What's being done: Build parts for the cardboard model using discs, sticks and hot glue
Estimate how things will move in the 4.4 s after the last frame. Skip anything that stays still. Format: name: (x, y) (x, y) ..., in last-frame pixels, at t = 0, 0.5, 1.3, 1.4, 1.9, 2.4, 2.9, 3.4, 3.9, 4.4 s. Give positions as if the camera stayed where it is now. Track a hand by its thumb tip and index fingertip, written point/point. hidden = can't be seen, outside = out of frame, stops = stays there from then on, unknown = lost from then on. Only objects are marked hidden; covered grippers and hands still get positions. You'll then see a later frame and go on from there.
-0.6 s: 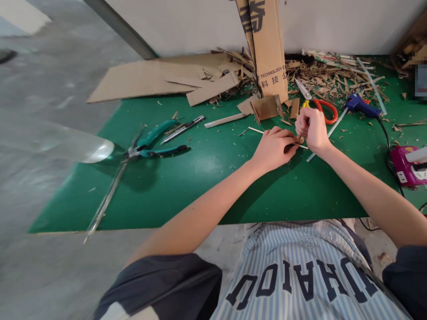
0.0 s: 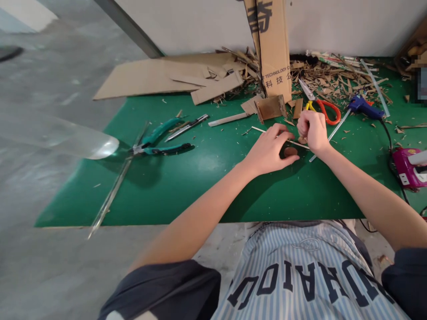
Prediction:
thin metal awl: (302, 140) (304, 141) (300, 147) hidden hidden hidden hidden (298, 148) (301, 144) hidden
left hand: (296, 158)/(293, 140) (290, 155)/(295, 143) (287, 158)/(288, 152) (286, 159)/(287, 154) (289, 160)/(288, 156) (294, 160)/(290, 157) (280, 154)/(285, 148) (283, 157)/(287, 149) (289, 157)/(290, 152) (281, 153)/(284, 150)
right hand: (301, 103)/(307, 130) (323, 93)/(322, 119) (308, 106)/(314, 131) (292, 113)/(302, 138) (288, 118)/(298, 145) (286, 123)/(296, 147) (285, 120)/(298, 145) (307, 104)/(314, 131) (312, 100)/(318, 128) (293, 110)/(304, 138)

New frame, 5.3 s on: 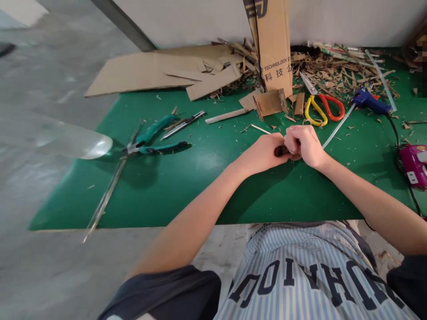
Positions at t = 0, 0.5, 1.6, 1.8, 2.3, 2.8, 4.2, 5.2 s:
round cardboard disc: hidden hidden (266, 127) hidden hidden hidden hidden (278, 144)
thin wooden stick: (267, 132) (279, 131) stops
left hand: (287, 154)/(285, 156) (266, 133)/(270, 131) (272, 131)/(273, 125) (294, 150)/(293, 143) (285, 151)/(287, 146) (290, 153)/(296, 150) (291, 156)/(294, 155) (284, 155)/(284, 146)
right hand: (287, 127)/(298, 149) (291, 118)/(303, 143) (296, 114)/(303, 142) (296, 115)/(302, 143) (298, 112)/(304, 141) (298, 118)/(303, 144) (296, 116)/(309, 141) (277, 101)/(295, 125)

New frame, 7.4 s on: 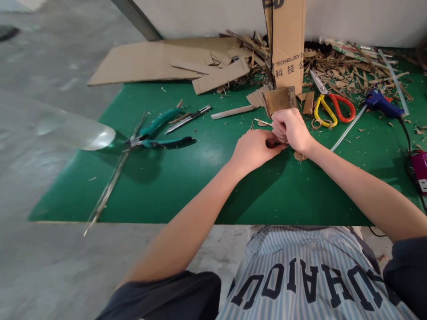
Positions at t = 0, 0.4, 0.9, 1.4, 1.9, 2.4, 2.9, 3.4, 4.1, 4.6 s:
round cardboard disc: (300, 156) (300, 156) (300, 156) (300, 156) (300, 156) (304, 154) (303, 143) stops
thin metal awl: hidden hidden (283, 140) (285, 137) (287, 135) (313, 128) (314, 135) (311, 138) (309, 138) (309, 143)
round cardboard disc: (275, 142) (274, 141) (278, 143) (276, 142) (285, 140) hidden hidden hidden hidden hidden
left hand: (284, 146)/(276, 152) (282, 147)/(278, 148) (283, 148)/(279, 148) (283, 148)/(276, 150) (287, 147)/(283, 135) (306, 162)/(300, 151) (304, 152)/(306, 142) (308, 152)/(308, 146) (309, 151)/(301, 142) (311, 155)/(304, 144)
right hand: (267, 108)/(286, 128) (270, 100)/(288, 126) (277, 95)/(295, 120) (273, 115)/(289, 134) (295, 95)/(305, 114) (335, 82)/(341, 108) (330, 97)/(339, 119) (323, 100)/(335, 122) (329, 95)/(336, 122) (335, 88)/(342, 126)

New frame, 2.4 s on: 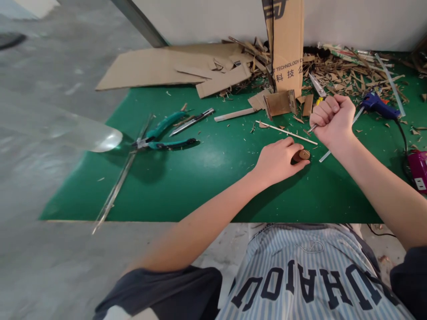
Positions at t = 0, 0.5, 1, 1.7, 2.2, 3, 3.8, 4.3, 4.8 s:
round cardboard disc: (304, 155) (302, 143) (301, 145) (301, 144) (303, 145) (305, 146) (301, 143) (302, 145) (307, 151)
thin metal awl: (312, 129) (313, 136) (310, 139) (308, 139) (307, 144) (309, 145) (307, 140) (306, 143) hidden
left hand: (306, 162)/(300, 152) (303, 152)/(305, 142) (307, 152)/(307, 147) (308, 152)/(300, 143) (310, 155)/(303, 145) (312, 156)/(304, 147) (309, 150)/(302, 137) (310, 151)/(305, 144) (306, 149)/(308, 150)
right hand: (332, 86)/(338, 110) (327, 100)/(337, 121) (321, 103)/(333, 123) (326, 98)/(334, 123) (331, 92)/(339, 127) (330, 89)/(339, 129) (334, 95)/(338, 124) (336, 82)/(337, 126) (325, 98)/(338, 129)

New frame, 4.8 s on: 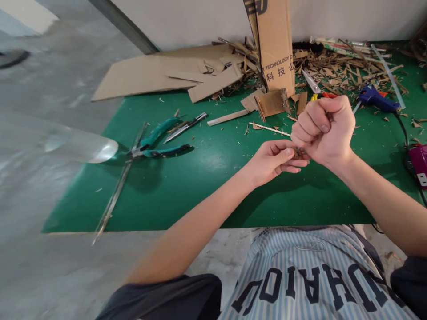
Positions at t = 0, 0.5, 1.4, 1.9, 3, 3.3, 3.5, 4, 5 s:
round cardboard disc: (300, 153) (296, 150) (296, 155) (298, 156) (297, 153) (297, 152) (297, 152) (292, 151) (295, 144)
thin metal awl: hidden hidden hidden hidden hidden (299, 146) (299, 145) (299, 145) (303, 137)
left hand: (299, 150)/(304, 150) (307, 156)/(301, 150) (296, 160)/(295, 145) (293, 159)/(291, 154) (294, 159)/(295, 145) (294, 156)/(291, 139) (295, 157)/(294, 151) (294, 152)/(294, 146) (293, 146)/(290, 137)
right hand: (313, 95)/(332, 127) (303, 100)/(324, 130) (288, 126)/(307, 145) (278, 131)/(300, 141) (295, 103)/(312, 128) (306, 100)/(317, 124) (306, 100)/(318, 124) (306, 102)/(319, 124) (315, 94)/(328, 118)

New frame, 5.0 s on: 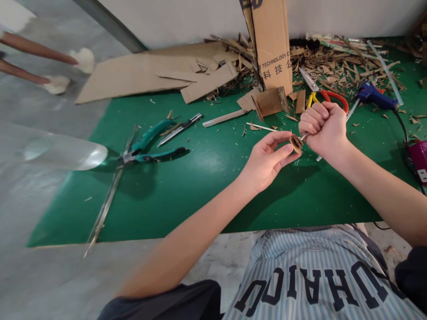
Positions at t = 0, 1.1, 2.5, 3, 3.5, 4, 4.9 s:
round cardboard disc: (296, 144) (263, 118) (264, 118) (265, 121) (267, 124) (267, 123) (270, 125)
thin metal awl: (304, 137) (283, 118) (274, 126) (274, 128) (276, 130) stops
left hand: (294, 146)/(290, 137) (270, 131)/(259, 113) (263, 126)/(266, 121) (260, 120)/(268, 129) (266, 123)/(269, 132) (266, 123)/(269, 132) (269, 126)/(271, 131)
right hand: (315, 92)/(328, 116) (290, 107)/(291, 115) (271, 123)/(291, 136) (278, 129)/(291, 137) (274, 127)/(290, 138) (277, 129)/(292, 138) (277, 129)/(288, 139)

